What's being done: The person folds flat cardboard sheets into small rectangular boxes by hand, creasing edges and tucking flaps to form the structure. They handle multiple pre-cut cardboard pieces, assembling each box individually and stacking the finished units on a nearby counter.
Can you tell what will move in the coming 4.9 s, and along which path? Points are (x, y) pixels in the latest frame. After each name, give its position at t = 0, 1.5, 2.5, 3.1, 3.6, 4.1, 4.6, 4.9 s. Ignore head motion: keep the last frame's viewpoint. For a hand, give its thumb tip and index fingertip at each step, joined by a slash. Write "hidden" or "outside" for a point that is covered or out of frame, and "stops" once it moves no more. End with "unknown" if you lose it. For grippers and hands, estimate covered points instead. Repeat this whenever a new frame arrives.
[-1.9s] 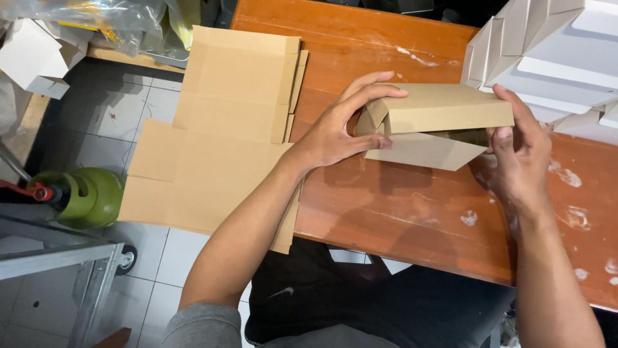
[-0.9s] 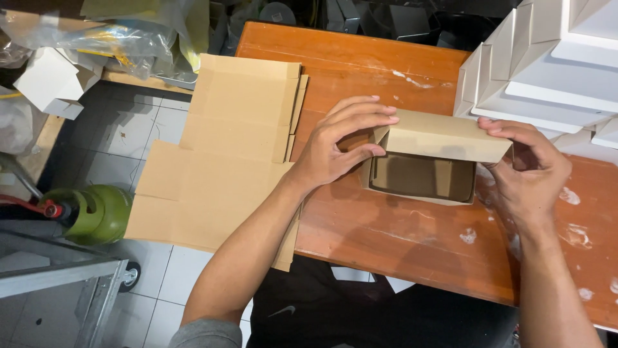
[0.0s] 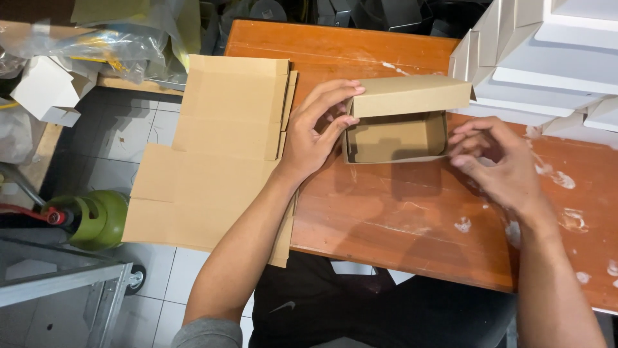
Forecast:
small brown cardboard box: (403, 118) (405, 116) (395, 112) (403, 109) (412, 116) (422, 112) (417, 111) (412, 110)
left hand: (354, 114)/(361, 93) (364, 156)/(371, 133) (365, 136)/(367, 120) (367, 138)/(369, 125) (383, 160)/(386, 146) (387, 161)/(392, 147) (378, 153)/(390, 144) (375, 150)/(387, 135)
right hand: (451, 159)/(458, 132) (441, 143)/(448, 108) (422, 146)/(442, 105) (440, 133)/(480, 120) (383, 172)/(392, 158) (395, 163)/(403, 160) (478, 125)/(490, 112) (481, 122)/(468, 100)

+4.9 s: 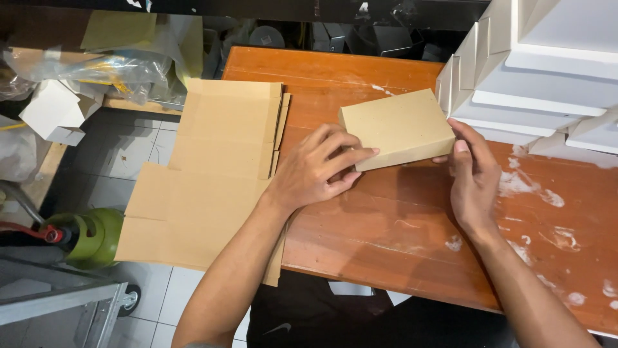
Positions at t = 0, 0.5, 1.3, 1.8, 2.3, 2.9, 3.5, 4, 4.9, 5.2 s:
small brown cardboard box: (398, 130) (382, 128) (392, 120) (394, 122) (389, 122) (381, 125) (384, 142) (383, 139) (377, 132) (375, 129)
left hand: (362, 169)/(373, 154) (361, 159)/(368, 132) (368, 152)/(372, 124) (368, 155)/(376, 129) (355, 142)/(371, 127) (337, 124)/(344, 102) (347, 163)/(353, 128) (333, 139)/(329, 115) (347, 163)/(343, 100) (341, 148)/(332, 90)
right hand: (465, 141)/(452, 120) (417, 173)/(428, 124) (413, 169)/(424, 150) (419, 172)/(442, 135) (422, 157)/(423, 129) (419, 158)/(417, 132) (423, 158)/(443, 113) (412, 162)/(437, 132) (410, 161)/(425, 139) (406, 164)/(419, 144)

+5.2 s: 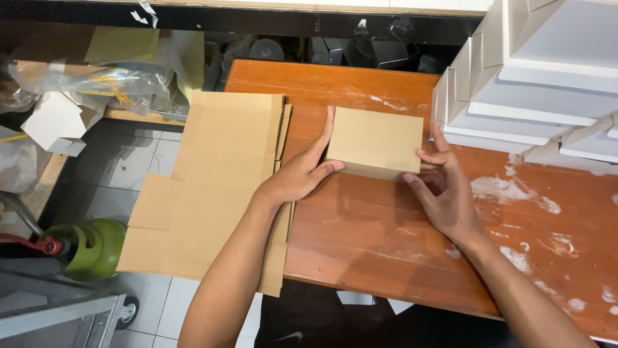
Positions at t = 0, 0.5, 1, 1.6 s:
small brown cardboard box: (375, 143) (377, 145) (386, 152) (392, 157)
left hand: (342, 162)/(333, 107) (331, 145)/(339, 109) (336, 146)/(335, 130) (332, 150)/(345, 120)
right hand: (406, 177)/(417, 158) (400, 183)/(418, 163) (393, 198)/(419, 176) (402, 205)/(433, 184)

